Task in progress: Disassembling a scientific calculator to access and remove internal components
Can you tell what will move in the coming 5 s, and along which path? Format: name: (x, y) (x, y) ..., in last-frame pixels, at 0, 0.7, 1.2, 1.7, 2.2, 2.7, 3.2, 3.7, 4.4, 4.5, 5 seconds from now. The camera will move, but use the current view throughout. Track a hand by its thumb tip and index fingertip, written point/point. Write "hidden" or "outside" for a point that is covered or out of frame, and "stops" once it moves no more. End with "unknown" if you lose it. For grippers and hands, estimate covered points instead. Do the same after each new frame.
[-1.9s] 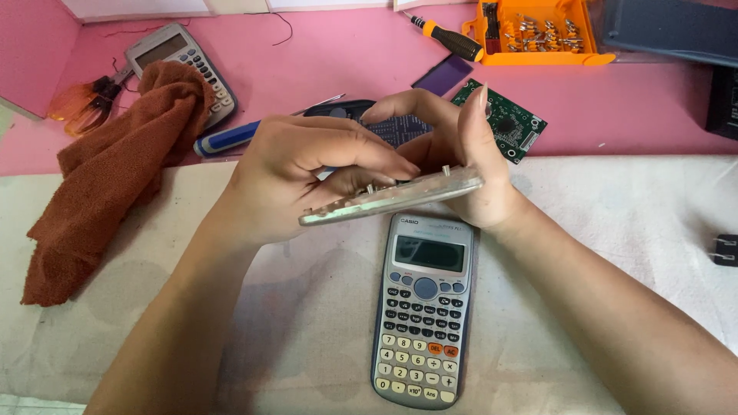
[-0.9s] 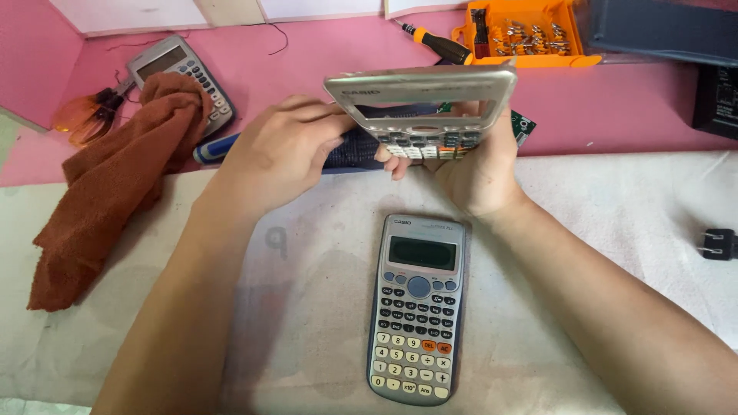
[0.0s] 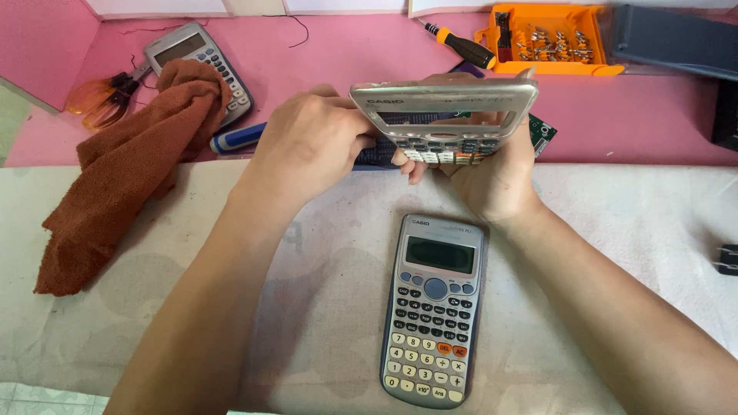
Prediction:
silver calculator front casing: (445, 130) (446, 127) (447, 124) (445, 126) (434, 126) (427, 128) (424, 130) (425, 129) (436, 129) (440, 128) (426, 165)
small dark calculator key: hidden hidden hidden hidden hidden (397, 195) (401, 210) (406, 226) (391, 218) (374, 195) (393, 133)
left hand: (363, 133)/(372, 142) (339, 100)/(354, 90) (359, 165)/(358, 138) (402, 197)/(406, 185) (407, 197)/(427, 175) (409, 222)/(409, 187) (412, 236)/(407, 214) (412, 254)/(404, 216) (396, 245)/(379, 208) (383, 223)/(361, 184) (390, 142)/(388, 120)
right hand: (514, 91)/(409, 96) (510, 95)/(403, 122) (518, 91)/(409, 113) (531, 81)/(412, 119) (526, 74)/(416, 114) (515, 76)/(415, 112) (518, 75)/(414, 105) (515, 75)/(411, 118) (525, 75)/(404, 120) (529, 79)/(406, 123) (513, 99)/(406, 130)

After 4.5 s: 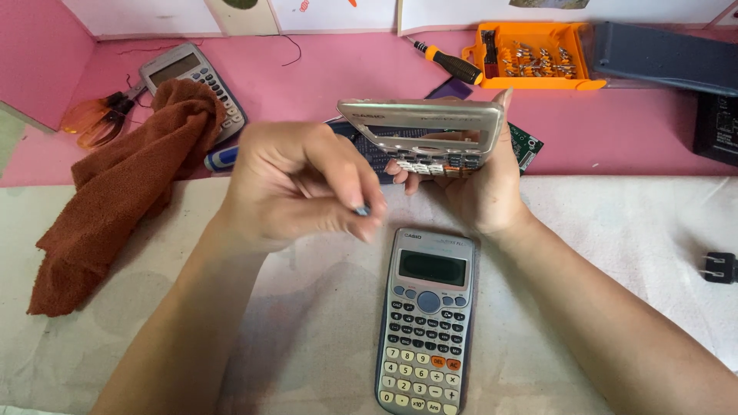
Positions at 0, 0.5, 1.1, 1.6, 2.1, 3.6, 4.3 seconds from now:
silver calculator front casing: (427, 143) (413, 179) (380, 207) (379, 212) (396, 173) (419, 143) (417, 144)
small dark calculator key: (362, 211) (381, 150) (413, 186) hidden hidden hidden hidden
left hand: (371, 237)/(350, 200) (378, 158)/(375, 138) (405, 185)/(405, 178) (387, 191)/(404, 190) (327, 121)/(345, 117) (315, 154)/(338, 149) (323, 142)/(332, 141)
right hand: (509, 96)/(395, 138) (494, 117)/(394, 146) (456, 128)/(386, 167) (461, 127)/(383, 160) (481, 114)/(379, 139) (470, 113)/(386, 130) (472, 113)/(385, 133)

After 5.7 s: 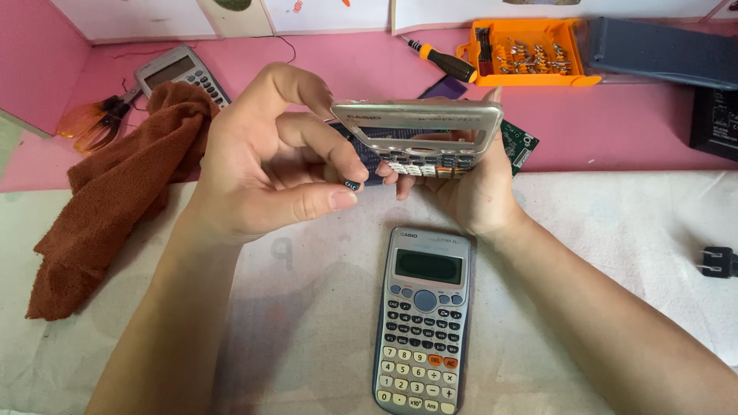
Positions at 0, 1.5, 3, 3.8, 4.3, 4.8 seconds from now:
silver calculator front casing: (422, 143) (424, 148) (425, 151) (420, 152) (408, 153) (405, 151)
small black CALC key: (352, 184) (355, 251) (356, 250) (358, 248) (357, 247) (346, 248)
left hand: (354, 196)/(327, 118) (351, 269)/(341, 203) (350, 265)/(340, 208) (352, 262)/(339, 213) (352, 258)/(336, 213) (343, 260)/(329, 211)
right hand: (500, 97)/(382, 134) (490, 100)/(387, 126) (483, 99)/(383, 145) (472, 97)/(380, 149) (468, 98)/(381, 150) (478, 92)/(376, 147)

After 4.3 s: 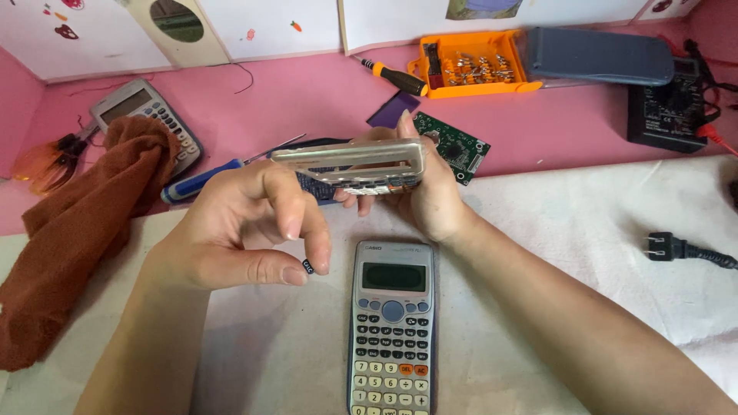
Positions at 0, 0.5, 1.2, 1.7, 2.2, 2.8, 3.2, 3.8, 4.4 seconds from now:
silver calculator front casing: (357, 169) (354, 168) (358, 165) (371, 162) (374, 163) (366, 163) (355, 172) (363, 178) (362, 171)
small black CALC key: (308, 266) (298, 269) (300, 279) (290, 263) (256, 195) hidden hidden hidden hidden
left hand: (304, 278)/(284, 235) (296, 280)/(276, 235) (296, 295)/(280, 238) (288, 267)/(266, 226) (246, 195)/(216, 181) (281, 163)/(250, 148) (295, 173)/(276, 171) (303, 186)/(287, 180) (314, 199)/(294, 166)
right hand: (405, 115)/(334, 168) (413, 109)/(328, 166) (413, 109)/(331, 173) (413, 111)/(329, 157) (415, 112)/(330, 150) (409, 117)/(330, 154) (405, 120)/(339, 162) (407, 117)/(339, 172) (407, 116)/(340, 171)

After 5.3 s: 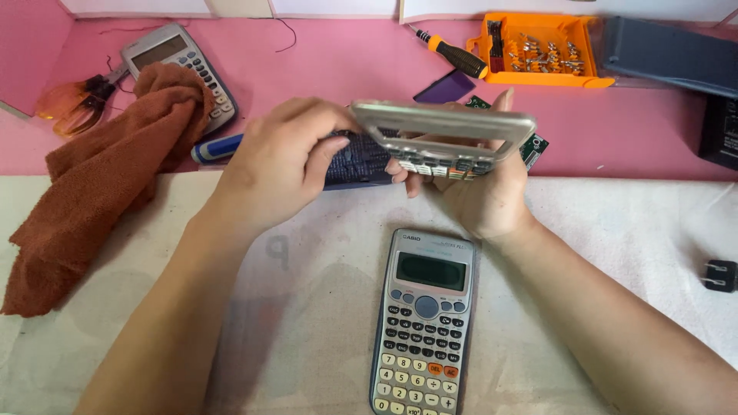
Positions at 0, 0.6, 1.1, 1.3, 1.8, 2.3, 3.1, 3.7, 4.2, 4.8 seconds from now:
silver calculator front casing: (444, 142) (460, 126) (463, 127) (463, 127) (462, 129) (462, 130) (462, 127) (457, 129) (457, 128) (457, 154)
small black calculator key: hidden hidden hidden hidden hidden (362, 159) (380, 209) (376, 196) (366, 160) hidden
left hand: (338, 137)/(353, 130) (320, 143)/(362, 131) (329, 151)/(352, 147) (319, 153)/(352, 147) (328, 160)/(349, 157) (368, 163)/(375, 139) (394, 230)/(383, 198) (388, 208)/(374, 186) (363, 166)/(363, 148) (386, 161)/(390, 163)
right hand: (513, 101)/(394, 130) (514, 102)/(420, 118) (510, 104)/(417, 118) (512, 103)/(416, 121) (506, 104)/(410, 120) (509, 104)/(413, 122) (502, 100)/(409, 127) (502, 99)/(410, 119) (502, 99)/(409, 121) (510, 104)/(405, 130)

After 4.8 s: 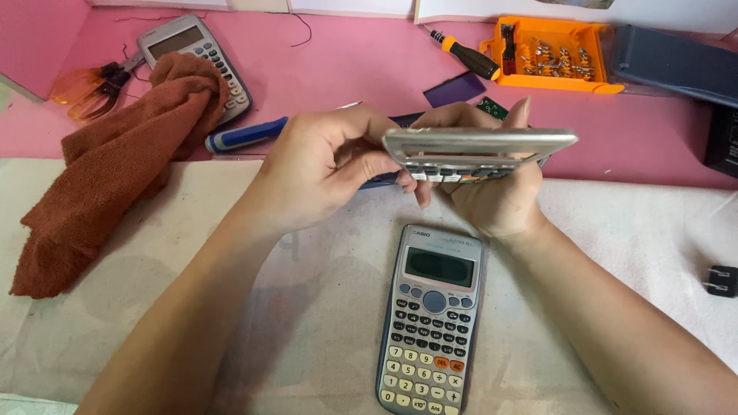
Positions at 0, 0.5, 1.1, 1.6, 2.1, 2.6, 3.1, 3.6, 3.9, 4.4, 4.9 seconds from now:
silver calculator front casing: (473, 154) (453, 167) (442, 162) (434, 169) (432, 171) (440, 158) (438, 158) (433, 159) (431, 160) (430, 159) (424, 167)
left hand: (401, 159)/(406, 162) (414, 193)/(423, 177) (411, 181)/(415, 163) (410, 187)/(410, 153) (412, 188)/(410, 160) (418, 180)/(415, 143) (415, 177)/(408, 146) (415, 180)/(409, 153) (414, 180)/(408, 154) (419, 181)/(414, 160) (414, 182)/(409, 167)
right hand: (528, 107)/(421, 129) (518, 101)/(419, 134) (513, 103)/(416, 137) (502, 109)/(417, 138) (502, 109)/(415, 144) (503, 107)/(418, 139) (505, 106)/(420, 138) (504, 103)/(415, 139) stops

